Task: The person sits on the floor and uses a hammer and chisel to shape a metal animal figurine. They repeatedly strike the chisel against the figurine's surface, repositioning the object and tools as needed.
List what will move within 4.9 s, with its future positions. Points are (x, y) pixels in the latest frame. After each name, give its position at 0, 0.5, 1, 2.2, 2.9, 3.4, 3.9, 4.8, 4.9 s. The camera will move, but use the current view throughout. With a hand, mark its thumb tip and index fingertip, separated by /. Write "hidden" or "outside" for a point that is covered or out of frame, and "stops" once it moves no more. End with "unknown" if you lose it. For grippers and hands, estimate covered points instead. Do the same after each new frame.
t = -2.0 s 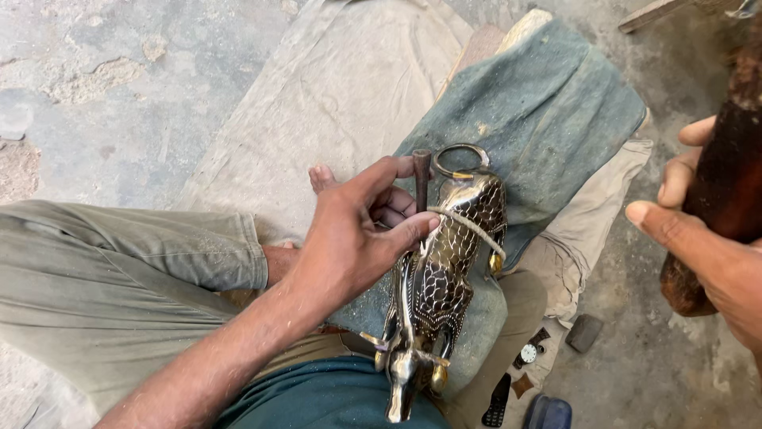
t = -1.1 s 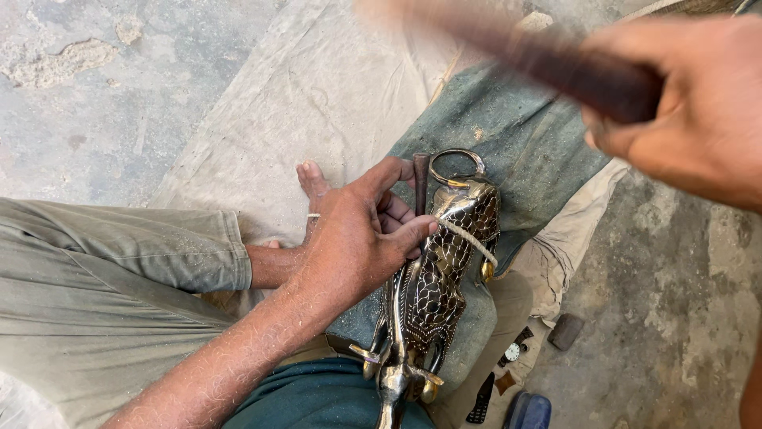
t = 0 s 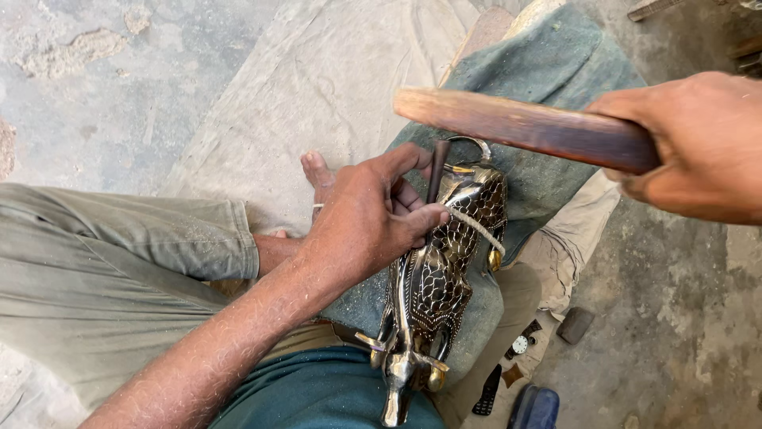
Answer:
wooden mallet stick: (542, 129) (544, 110) (595, 72) (552, 148) (604, 114) (619, 116) (560, 197) (553, 200) (605, 136)
metal chisel: (436, 179) (434, 183) (439, 187) (438, 199) (435, 216) (430, 219) (429, 224) (436, 231) (435, 231)
left hand: (444, 216)/(429, 180) (443, 217)/(429, 177) (444, 224)/(437, 185) (440, 236)/(431, 196) (439, 253)/(420, 226) (438, 251)/(412, 233) (434, 253)/(422, 223) (440, 266)/(431, 234) (433, 269)/(431, 227)
right hand: (626, 181)/(596, 141) (620, 178)/(599, 136) (625, 174)/(601, 157) (608, 180)/(593, 164) (620, 182)/(610, 135) (616, 201)/(601, 155) (660, 244)/(606, 201) (618, 250)/(606, 207) (609, 243)/(605, 200)

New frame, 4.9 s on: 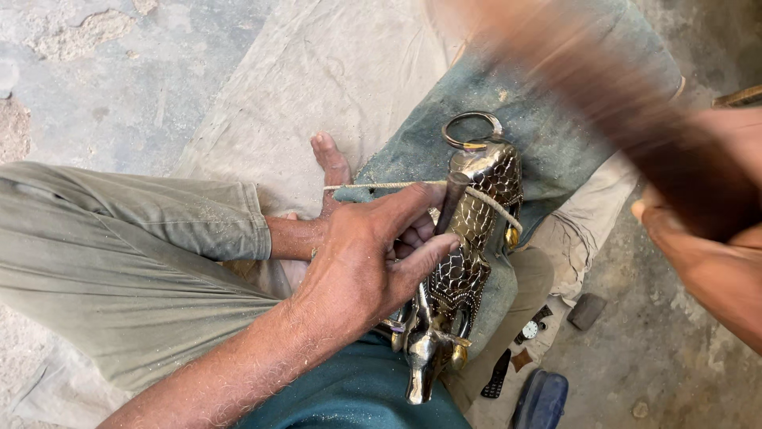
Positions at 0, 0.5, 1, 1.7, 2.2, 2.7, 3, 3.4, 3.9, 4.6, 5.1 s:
wooden mallet stick: (625, 113) (603, 171) (487, 354) hidden hidden hidden (514, 329) (651, 328) (596, 292) (727, 333) (734, 354)
metal chisel: (448, 211) (447, 220) (386, 151) (484, 162) (504, 160) (476, 211) (486, 225) (505, 253) (505, 251) (515, 254) (505, 249)
engraved metal animal figurine: (456, 262) (456, 262) (456, 262) (471, 260) (478, 246) (524, 253) stops
left hand: (446, 249)/(443, 207) (447, 245)/(431, 217) (393, 164)/(410, 146) (515, 183)/(500, 167) (529, 186)/(527, 152) (460, 238)/(492, 213) (480, 259)/(513, 214) (487, 266)/(540, 240) (485, 266)/(533, 233) (485, 262)/(536, 240) (484, 264)/(529, 230)
right hand: (626, 225)/(623, 180) (655, 249)/(662, 211) (483, 348)/(506, 322) (414, 342)/(453, 299) (412, 299)/(433, 268) (400, 310)/(424, 277) (530, 362)/(546, 318) (562, 365)/(601, 351) (585, 343)/(607, 327) (609, 346)/(639, 331) (636, 332)/(663, 322)

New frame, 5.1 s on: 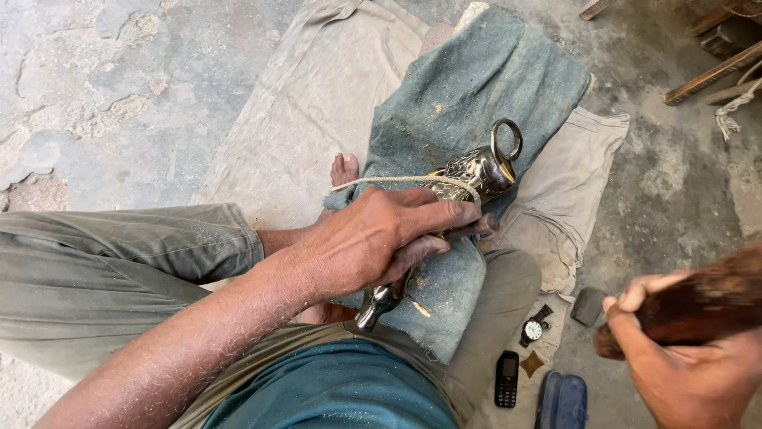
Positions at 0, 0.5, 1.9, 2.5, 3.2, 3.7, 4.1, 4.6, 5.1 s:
wooden mallet stick: (702, 304) (591, 284) (678, 295) (570, 285) (652, 303) (640, 297) (562, 263) (499, 369) (573, 286)
metal chisel: (462, 230) (463, 244) (451, 256) (444, 251) (443, 263) (448, 269) (420, 252) (371, 156) (511, 124)
left hand: (446, 246)/(479, 210) (443, 256)/(475, 231) (434, 270)/(469, 242) (427, 268)/(452, 234) (431, 276)/(461, 249) (428, 278)/(456, 257) (414, 271)/(437, 250) (375, 186)/(378, 162) (501, 150)/(503, 123)
right hand: (615, 302)/(634, 286) (621, 328)/(631, 294) (599, 308)/(619, 299) (600, 335)/(612, 306) (587, 318)/(604, 303) (596, 323)/(616, 305) (564, 312)/(576, 284) (434, 315)/(455, 316) (494, 328)/(510, 317)

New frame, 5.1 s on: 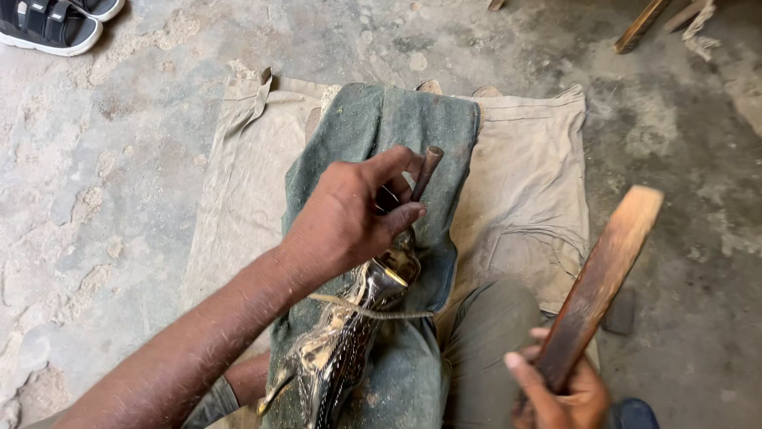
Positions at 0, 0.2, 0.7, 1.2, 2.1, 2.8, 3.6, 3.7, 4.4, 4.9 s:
wooden mallet stick: (592, 292) (652, 305) (629, 207) (578, 243) (649, 248) (671, 265) (572, 329) (604, 341) (586, 326) (603, 312)
metal chisel: (421, 182) (419, 188) (428, 201) (434, 202) (446, 218) (453, 232) (472, 226) (472, 231) (476, 240) (477, 229)
left hand: (421, 213)/(413, 184) (427, 217)/(403, 195) (428, 226)/(424, 196) (437, 222)/(445, 187) (441, 239)/(455, 202) (449, 249)/(458, 226) (445, 253)/(483, 220) (452, 258)/(512, 222) (453, 260)/(512, 235) (450, 248)/(495, 225)
right hand: (522, 367)/(536, 347) (554, 334)/(567, 320) (608, 297)/(596, 252) (626, 301)/(620, 250) (624, 316)/(627, 282) (629, 328)/(645, 287) (509, 377)/(531, 351) (512, 379)/(538, 364) (529, 362)/(547, 350) (543, 356)/(561, 341)

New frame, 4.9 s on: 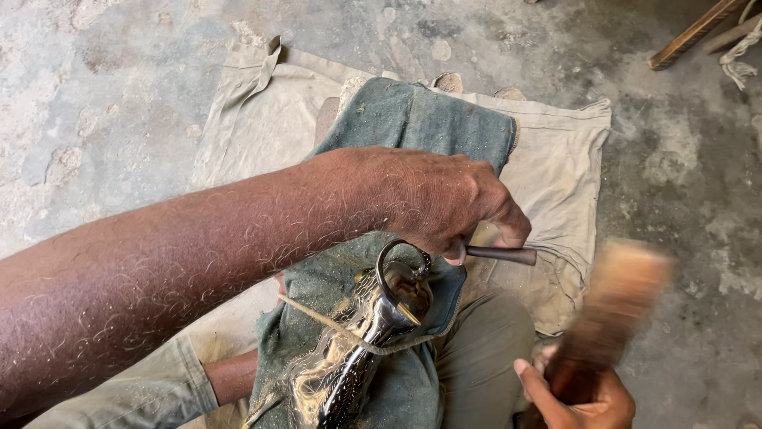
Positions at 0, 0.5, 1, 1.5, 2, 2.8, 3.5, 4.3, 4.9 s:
wooden mallet stick: (595, 340) (620, 319) (575, 300) (641, 301) (607, 287) (642, 262) (599, 259) (636, 193) (618, 165)
metal chisel: (488, 253) (488, 238) (485, 225) (486, 223) (482, 220) (474, 206) (463, 189) (442, 182) (433, 179)
left hand: (457, 269)/(508, 251) (456, 257)/(505, 231) (459, 242)/(505, 217) (462, 242)/(509, 217) (455, 241)/(502, 221) (449, 232)/(493, 201) (426, 217)/(449, 182) (422, 212)/(434, 180) (427, 212)/(433, 167)
right hand: (529, 375)/(549, 362) (541, 351)/(558, 346) (541, 349)/(555, 333) (560, 333)/(574, 322) (565, 337)/(578, 324) (581, 312)/(602, 274) (592, 293)/(631, 237) (593, 263)/(606, 210) (604, 246)/(609, 179)

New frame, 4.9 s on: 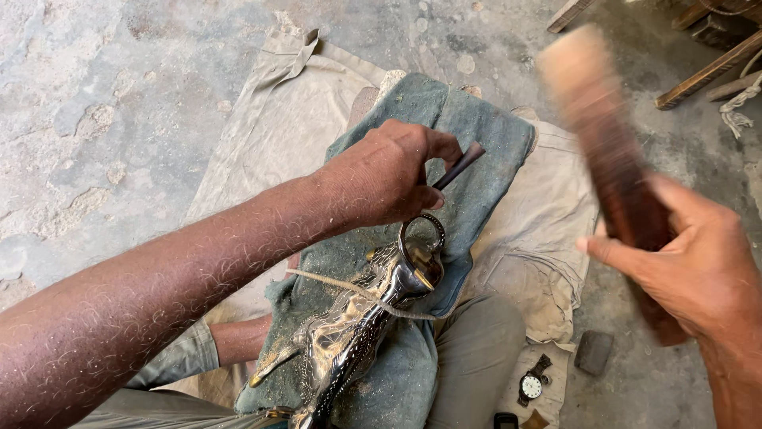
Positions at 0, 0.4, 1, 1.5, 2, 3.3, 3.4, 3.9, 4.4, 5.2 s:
wooden mallet stick: (619, 185) (587, 177) (651, 157) (680, 137) (710, 177) (648, 428) (586, 408) outside outside (590, 406)
metal chisel: (451, 173) (444, 171) (438, 174) (430, 173) (425, 174) (489, 301) (492, 301) (492, 301) (495, 302) (490, 297)
left hand: (441, 203)/(453, 161) (435, 199)/(445, 163) (430, 206)/(433, 168) (429, 209)/(427, 166) (427, 211)/(419, 172) (465, 314)/(550, 312) (458, 311)/(524, 304) (453, 306)/(520, 310) (459, 307)/(545, 314) (450, 297)/(523, 306)
right hand: (599, 258)/(609, 197) (601, 252)/(597, 190) (596, 218)/(612, 170) (611, 207)/(626, 154) (629, 148)/(645, 136) outside outside outside outside/(561, 428) outside/(550, 428)

